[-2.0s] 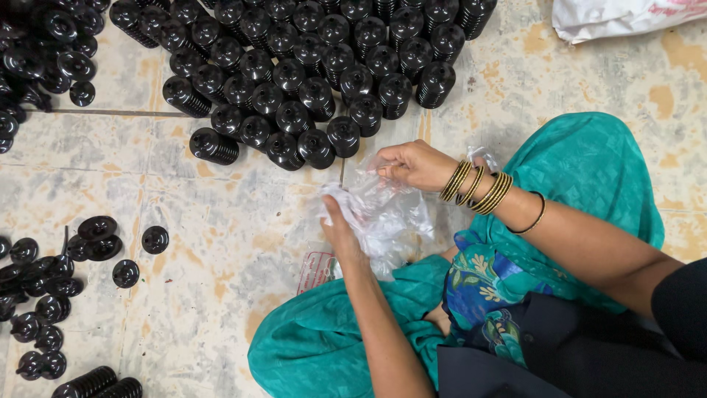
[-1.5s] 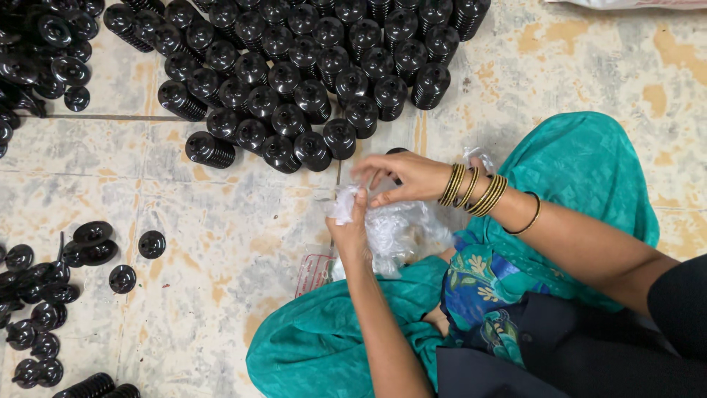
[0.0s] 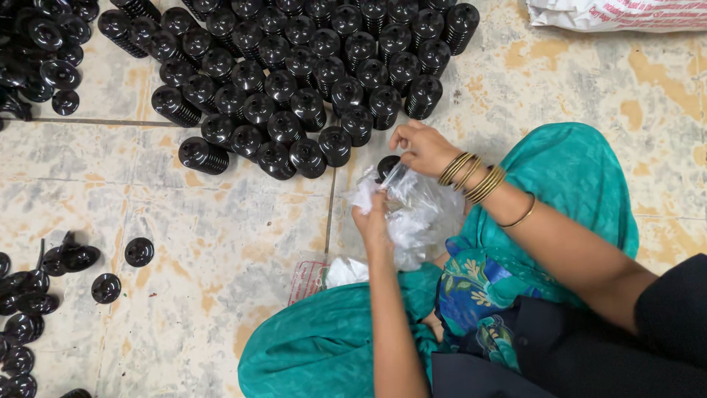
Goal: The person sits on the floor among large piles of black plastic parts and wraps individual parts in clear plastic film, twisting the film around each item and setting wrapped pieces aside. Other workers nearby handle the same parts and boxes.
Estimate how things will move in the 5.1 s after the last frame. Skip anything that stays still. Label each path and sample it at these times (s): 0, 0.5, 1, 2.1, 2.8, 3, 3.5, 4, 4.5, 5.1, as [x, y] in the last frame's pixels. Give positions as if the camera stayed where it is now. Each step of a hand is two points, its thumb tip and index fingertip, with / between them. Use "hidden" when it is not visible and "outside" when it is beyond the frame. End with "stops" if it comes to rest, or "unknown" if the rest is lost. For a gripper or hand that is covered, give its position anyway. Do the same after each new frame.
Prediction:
bunch of clear plastic film: [403, 212] [375, 213] [368, 218] [370, 220] [367, 214] [362, 215] [358, 198] [385, 208] [364, 228] [380, 222]
stack of black plastic discs: [391, 170] [374, 189] [378, 196] [392, 199] [400, 184] [397, 183] [398, 184] [425, 202] [385, 181] [418, 205]
left hand: [381, 193]/[381, 189] [354, 189]/[352, 191] [353, 191]/[352, 192] [353, 204]/[352, 201] [363, 197]/[360, 187] [359, 199]/[354, 190] [364, 202]/[357, 195] [372, 221]/[376, 204] [352, 201]/[357, 207] [375, 201]/[372, 201]
right hand: [404, 158]/[393, 150] [389, 176]/[376, 168] [391, 179]/[377, 177] [394, 177]/[383, 173] [400, 164]/[400, 172] [402, 171]/[390, 168] [400, 175]/[405, 164] [436, 188]/[426, 188] [399, 174]/[396, 177] [390, 198]/[387, 194]

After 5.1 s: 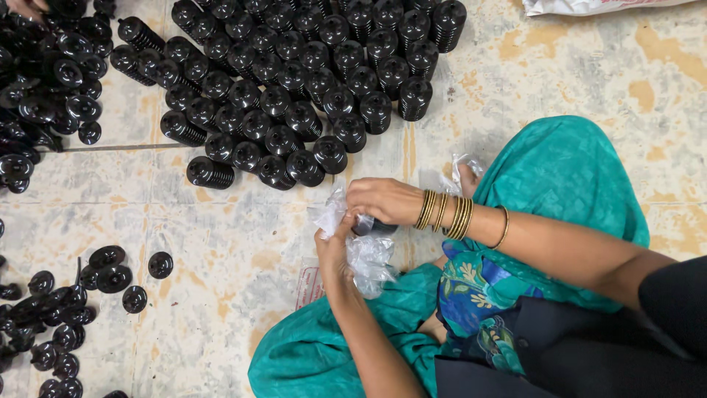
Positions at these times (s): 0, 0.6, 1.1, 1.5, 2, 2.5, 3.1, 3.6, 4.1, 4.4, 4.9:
bunch of clear plastic film: [353, 235] [356, 237] [352, 230] [350, 222] [348, 235] [358, 229] stops
stack of black plastic discs: [378, 221] [391, 229] [372, 221] [370, 214] [362, 211] [374, 217] [373, 222] stops
left hand: [350, 214]/[350, 214] [357, 215]/[357, 214] [352, 214]/[350, 210] [352, 213]/[345, 209] [343, 214]/[341, 205] [360, 214]/[357, 205] [359, 212]/[354, 204] [366, 212]/[356, 200] [367, 214]/[359, 206] stops
right hand: [356, 213]/[354, 209] [358, 207]/[358, 201] [365, 212]/[352, 193] [363, 209]/[364, 196] [362, 196]/[359, 193] [371, 199]/[363, 193] [367, 211]/[361, 200] [372, 201]/[357, 191] [372, 208]/[359, 194] [368, 213]/[363, 203] [376, 215]/[370, 207]

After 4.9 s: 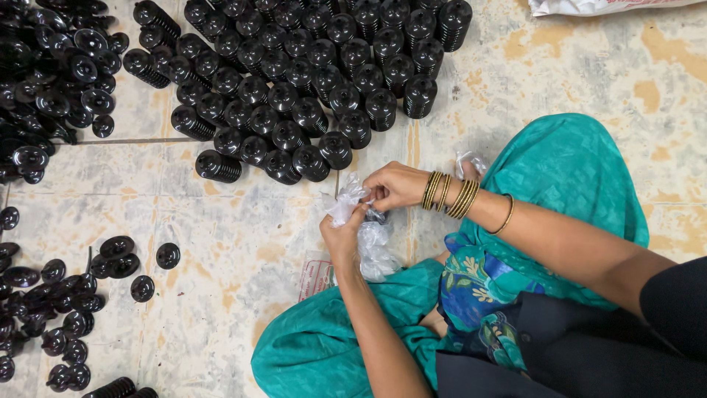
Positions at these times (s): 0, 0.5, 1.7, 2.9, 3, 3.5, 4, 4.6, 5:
bunch of clear plastic film: [360, 223] [359, 219] [356, 206] [351, 215] [349, 215] [357, 209] [353, 202] [352, 219] [361, 216]
left hand: [365, 206]/[360, 199] [361, 203]/[353, 197] [354, 215]/[343, 203] [356, 201]/[352, 196] [356, 202]/[351, 197] [358, 207]/[352, 204] [352, 209]/[342, 201] [355, 204]/[354, 201] [370, 204]/[367, 199]

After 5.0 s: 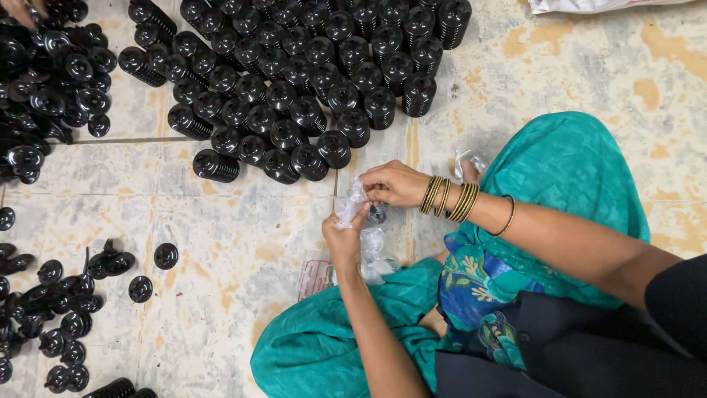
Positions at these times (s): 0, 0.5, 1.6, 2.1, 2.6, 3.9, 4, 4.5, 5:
bunch of clear plastic film: [358, 219] [356, 223] [356, 229] [350, 235] [365, 235] [359, 210] [358, 222] [360, 217] [368, 212]
left hand: [367, 206]/[363, 201] [362, 208]/[358, 204] [361, 213]/[357, 210] [352, 215]/[348, 213] [363, 210]/[356, 206] [366, 214]/[359, 211] [364, 210]/[358, 207] [368, 206]/[363, 202] [374, 214]/[369, 206]
right hand: [369, 195]/[365, 193] [373, 205]/[363, 194] [372, 209]/[368, 206] [381, 216]/[378, 212] [366, 204]/[363, 199] [375, 209]/[375, 201] [374, 204]/[370, 199] [371, 192]/[369, 190] [372, 199]/[367, 186]

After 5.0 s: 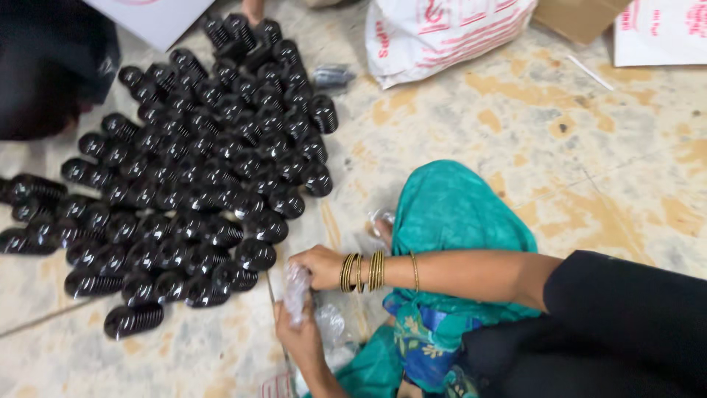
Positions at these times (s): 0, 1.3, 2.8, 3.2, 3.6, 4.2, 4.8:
bunch of clear plastic film: [300, 296] [303, 307] [312, 319] [309, 313] [303, 312] [304, 291] [309, 314]
right hand: [301, 282]/[292, 272] [310, 289]/[297, 281] [305, 290]/[304, 283] [310, 291]/[307, 281] [314, 298]/[303, 289] [316, 291]/[310, 285] [313, 287]/[313, 280]

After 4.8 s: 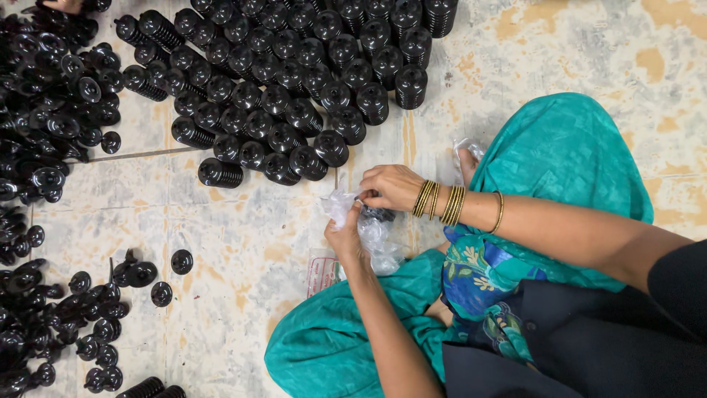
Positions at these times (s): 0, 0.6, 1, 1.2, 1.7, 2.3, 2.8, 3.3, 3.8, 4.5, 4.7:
bunch of clear plastic film: [358, 227] [360, 219] [359, 226] [357, 221] [362, 213] [357, 215] [341, 226] [378, 264] [380, 239] stops
stack of black plastic discs: [379, 211] [380, 217] [377, 213] [377, 215] [382, 215] [378, 211] [371, 197] [402, 170] [374, 178] [351, 157] [360, 173]
left hand: [357, 204]/[352, 199] [363, 206]/[357, 202] [360, 205]/[355, 201] [359, 204]/[354, 198] [364, 207]/[361, 201] [364, 202]/[358, 194] [331, 221]/[320, 216] [430, 245]/[417, 252] [369, 181]/[359, 175] [343, 170]/[341, 171] [352, 184]/[346, 184]
right hand: [369, 203]/[370, 196] [370, 206]/[367, 192] [370, 197]/[370, 187] [369, 201]/[368, 192] [377, 207]/[372, 192] [370, 197]/[366, 187] [369, 177]/[368, 172] [399, 153]/[396, 149] [375, 164]/[373, 161] [355, 158]/[356, 154] [364, 168]/[361, 166]

